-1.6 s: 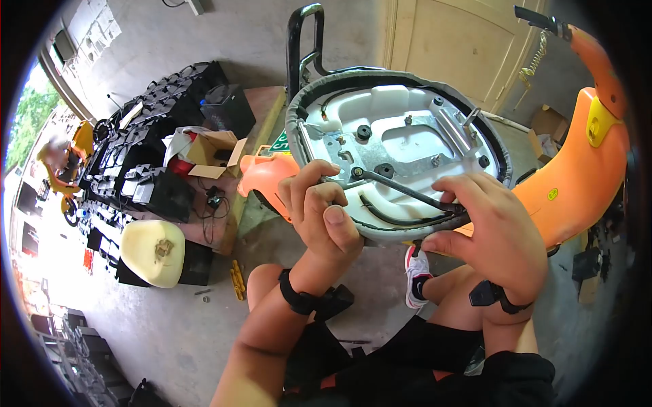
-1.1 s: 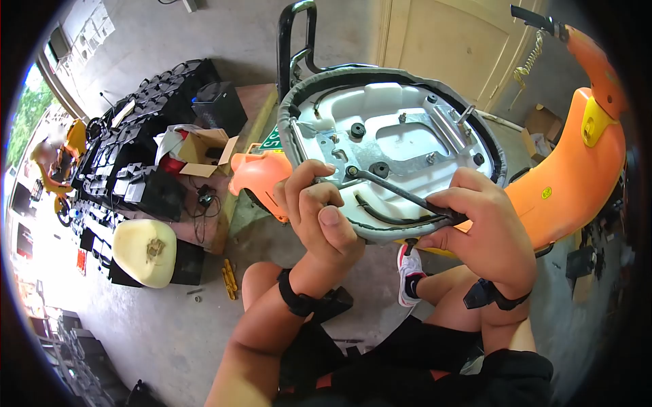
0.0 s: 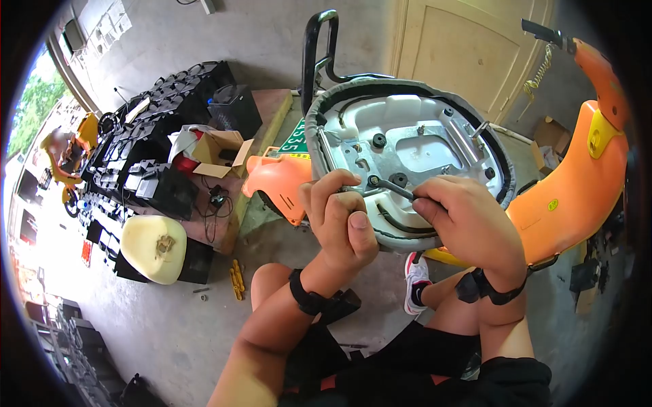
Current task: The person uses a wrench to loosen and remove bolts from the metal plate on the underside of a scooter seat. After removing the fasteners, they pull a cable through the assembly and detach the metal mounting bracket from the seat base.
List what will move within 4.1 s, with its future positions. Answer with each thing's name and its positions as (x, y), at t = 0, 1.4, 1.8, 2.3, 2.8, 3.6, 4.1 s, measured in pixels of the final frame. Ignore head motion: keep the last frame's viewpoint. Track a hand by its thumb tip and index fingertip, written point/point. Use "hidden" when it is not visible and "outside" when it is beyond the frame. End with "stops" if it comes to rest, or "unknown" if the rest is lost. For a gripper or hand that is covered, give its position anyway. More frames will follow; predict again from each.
scooter seat with grey rim and metal plate: (410, 163) (416, 164) (418, 163) (416, 164) (414, 161) (392, 140) (396, 140)
black wrench: (412, 195) (415, 190) (412, 195) (391, 217) (393, 244) (442, 152) (419, 177)
left hand: (361, 209)/(359, 205) (357, 217)/(355, 211) (346, 217)/(349, 210) (292, 160)/(292, 140) (333, 160)/(350, 184) (333, 168)/(360, 176) (355, 159)/(382, 180)
right hand: (415, 204)/(420, 202) (427, 202)/(402, 182) (411, 222)/(402, 201) (395, 215)/(401, 207) (378, 248)/(405, 238) (432, 154)/(444, 152) (413, 182)/(418, 173)

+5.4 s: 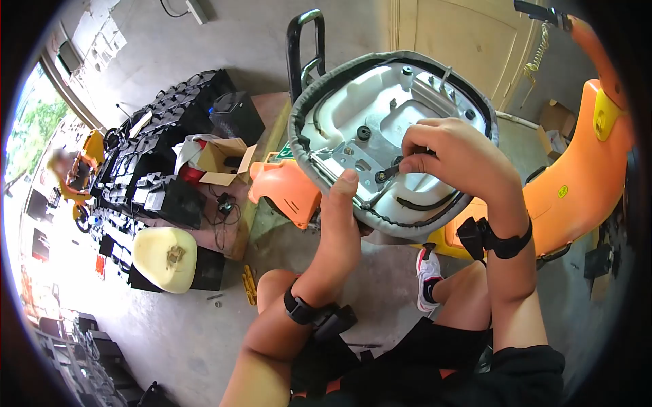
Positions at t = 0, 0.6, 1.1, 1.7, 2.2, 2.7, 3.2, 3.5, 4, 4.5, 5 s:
scooter seat with grey rim and metal plate: (393, 142) (387, 143) (387, 145) (382, 148) (379, 150) (382, 148) (387, 146) (387, 146) (379, 143) stops
black wrench: (413, 160) (417, 154) (416, 156) (415, 157) (423, 162) (428, 167) (428, 170) (431, 172) (431, 163) (433, 167) (437, 167)
left hand: (350, 170)/(371, 166) (359, 176)/(386, 186) (353, 173)/(379, 177) (345, 178)/(388, 180) (349, 176)/(389, 180) (348, 177)/(388, 179) (349, 181)/(388, 181) (351, 179)/(389, 182) (360, 187)/(399, 192) (352, 186)/(399, 192) (360, 180)/(398, 185)
right hand: (405, 169)/(415, 156) (407, 162)/(419, 147) (409, 168)/(419, 152) (427, 199)/(416, 155) (440, 177)/(435, 158) (436, 180)/(430, 161) (445, 173)/(434, 165) (461, 166)/(449, 170) (463, 152)/(454, 145) (479, 140)/(474, 158) (452, 149)/(455, 153)

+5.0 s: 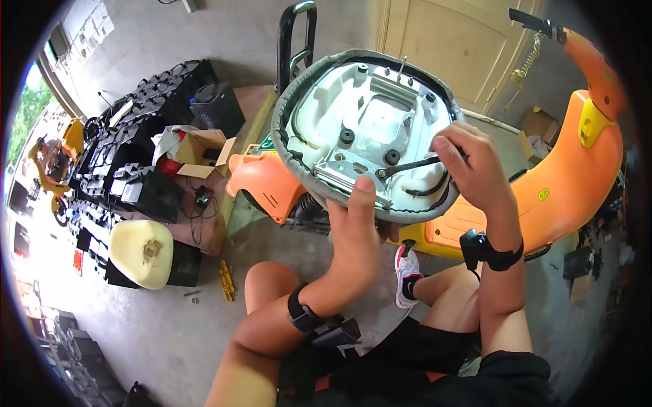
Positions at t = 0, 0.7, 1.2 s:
black wrench: (423, 163) (423, 154) (412, 185)
left hand: (348, 171)/(383, 180) (350, 169)/(381, 180) (336, 160)/(363, 167)
right hand: (440, 146)/(441, 150) (393, 169)/(399, 155) (391, 169)/(402, 168)

